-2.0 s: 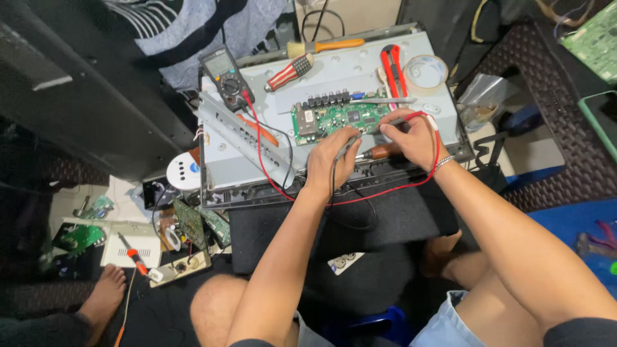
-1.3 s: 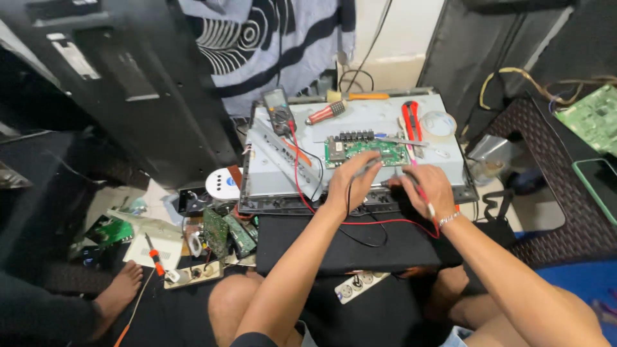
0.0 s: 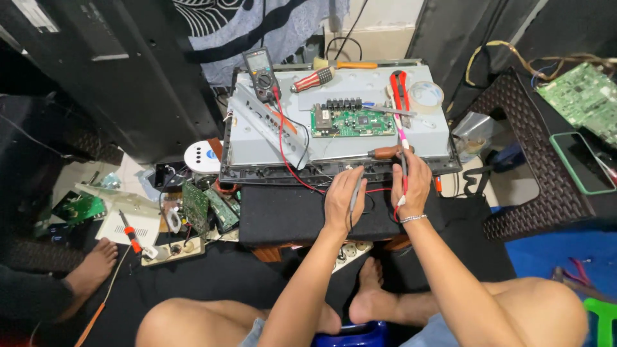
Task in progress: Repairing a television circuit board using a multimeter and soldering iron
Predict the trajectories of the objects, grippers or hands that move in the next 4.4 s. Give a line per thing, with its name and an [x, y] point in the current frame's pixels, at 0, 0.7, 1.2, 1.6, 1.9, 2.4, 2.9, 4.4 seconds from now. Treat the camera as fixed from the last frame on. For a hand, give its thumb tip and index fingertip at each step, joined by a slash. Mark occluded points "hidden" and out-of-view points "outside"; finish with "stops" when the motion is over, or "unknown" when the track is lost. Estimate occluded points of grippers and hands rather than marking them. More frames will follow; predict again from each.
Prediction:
grey multimeter probe with black lead: [356, 191] [360, 163] stops
grey multimeter probe with red lead: [404, 164] [404, 166] [386, 150] [386, 152] [390, 152] [402, 141] [402, 142] [398, 147]
left hand: [366, 180]/[364, 168] [370, 146]/[366, 140] stops
right hand: [397, 165]/[406, 151] [397, 166]/[403, 154] [379, 144]/[383, 138] [379, 145]/[381, 140] [383, 145]/[383, 140] [391, 135]/[389, 136] stops

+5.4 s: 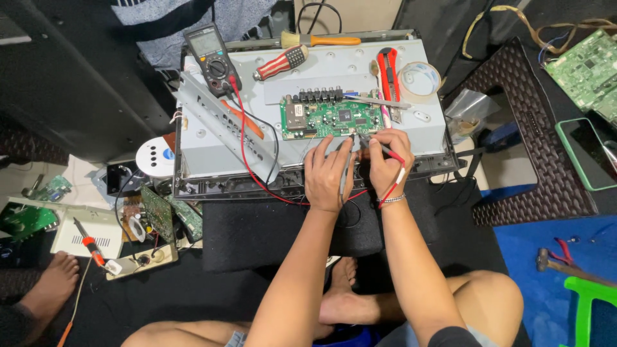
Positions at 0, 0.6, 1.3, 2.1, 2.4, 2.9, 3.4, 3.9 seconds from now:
grey multimeter probe with red lead: [385, 148] [384, 149] [384, 150] [386, 151] [384, 153] [386, 150] [383, 151] [374, 156]

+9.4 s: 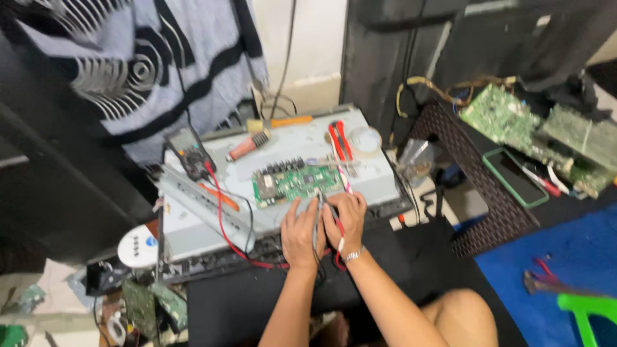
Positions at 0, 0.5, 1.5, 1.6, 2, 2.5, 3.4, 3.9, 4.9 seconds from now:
grey multimeter probe with black lead: [316, 222] [313, 225] [311, 222] [311, 222] [311, 222] [313, 221] [325, 223] [332, 216] [325, 209]
grey multimeter probe with red lead: [334, 212] [338, 211] [336, 211] [335, 211] [335, 211] [336, 212] [330, 238] stops
orange and black soldering iron: [401, 219] [401, 219] [401, 219] [401, 219] [401, 219] [401, 219] [401, 219] [401, 219] [399, 204]
right hand: [324, 204]/[327, 203] [331, 201]/[331, 200] [327, 201]/[328, 200] [325, 202]/[327, 200] [325, 201]/[326, 201] [328, 201]/[330, 201] [374, 245]/[364, 232] [395, 227]/[397, 222] [401, 208]/[405, 214]

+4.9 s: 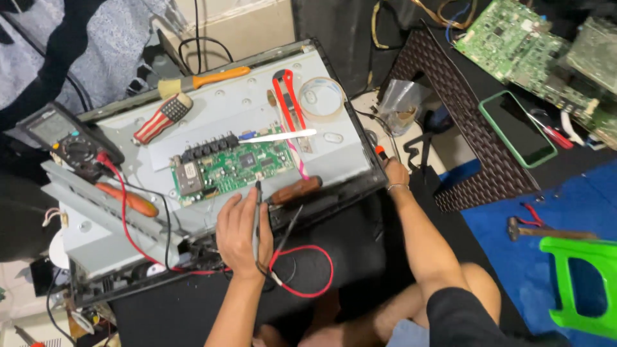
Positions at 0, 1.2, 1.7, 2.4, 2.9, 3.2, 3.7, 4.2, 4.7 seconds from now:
grey multimeter probe with black lead: [256, 218] [236, 280] [236, 280] [268, 270] [270, 248] stops
orange and black soldering iron: [382, 154] [294, 209] [324, 211] [318, 210] [299, 229] [298, 226] stops
left hand: [263, 203]/[255, 189] [326, 198]/[330, 195] [352, 219]/[354, 220] [265, 210]/[259, 195] [249, 176]/[244, 164] stops
right hand: [384, 158]/[389, 164] [325, 248]/[335, 231] [348, 238]/[349, 212] [329, 222]/[328, 198] [307, 234]/[307, 220] [306, 233]/[303, 221] stops

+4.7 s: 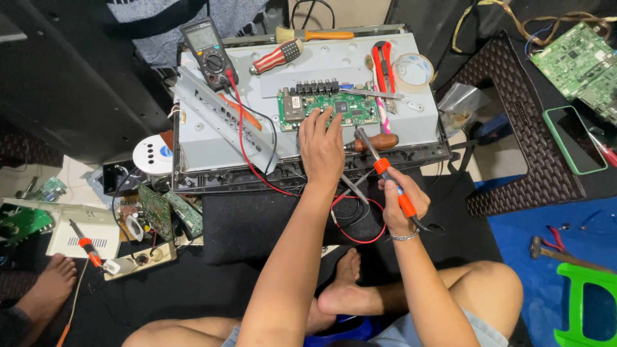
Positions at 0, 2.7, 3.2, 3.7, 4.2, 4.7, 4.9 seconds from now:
orange and black soldering iron: [385, 172] [421, 165] [409, 165] [423, 172] stops
silver metal tweezers: [374, 93] [374, 93] [374, 93] [374, 93] [374, 93] [374, 93] [363, 102]
right hand: [389, 178]/[387, 168] [439, 170]/[430, 173] [424, 169]/[416, 171] [487, 103]/[475, 109] [423, 114]/[418, 105] [378, 108]/[377, 98] [381, 106]/[384, 100]

